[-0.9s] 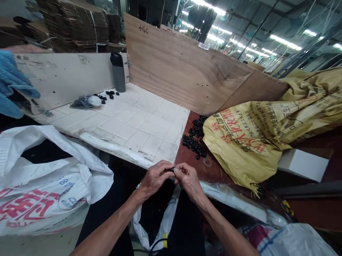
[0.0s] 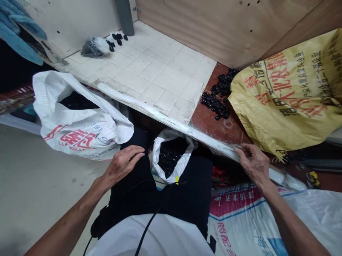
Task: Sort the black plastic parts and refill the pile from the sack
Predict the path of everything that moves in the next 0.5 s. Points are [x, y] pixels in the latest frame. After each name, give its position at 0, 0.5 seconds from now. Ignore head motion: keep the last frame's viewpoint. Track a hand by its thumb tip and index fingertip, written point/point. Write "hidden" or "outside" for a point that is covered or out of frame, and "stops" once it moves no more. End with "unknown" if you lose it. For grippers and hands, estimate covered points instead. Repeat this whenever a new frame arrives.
left hand: [142, 155]/[144, 152] [164, 146]/[157, 143]
right hand: [237, 148]/[240, 146] [182, 156]/[188, 153]

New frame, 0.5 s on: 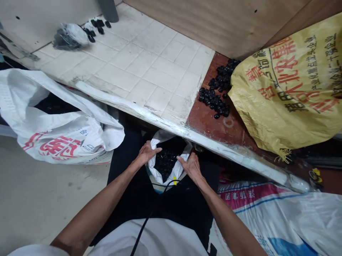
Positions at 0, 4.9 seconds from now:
yellow woven sack: [289, 89] outside
right hand: [180, 158]/[186, 154] [279, 89]/[278, 79]

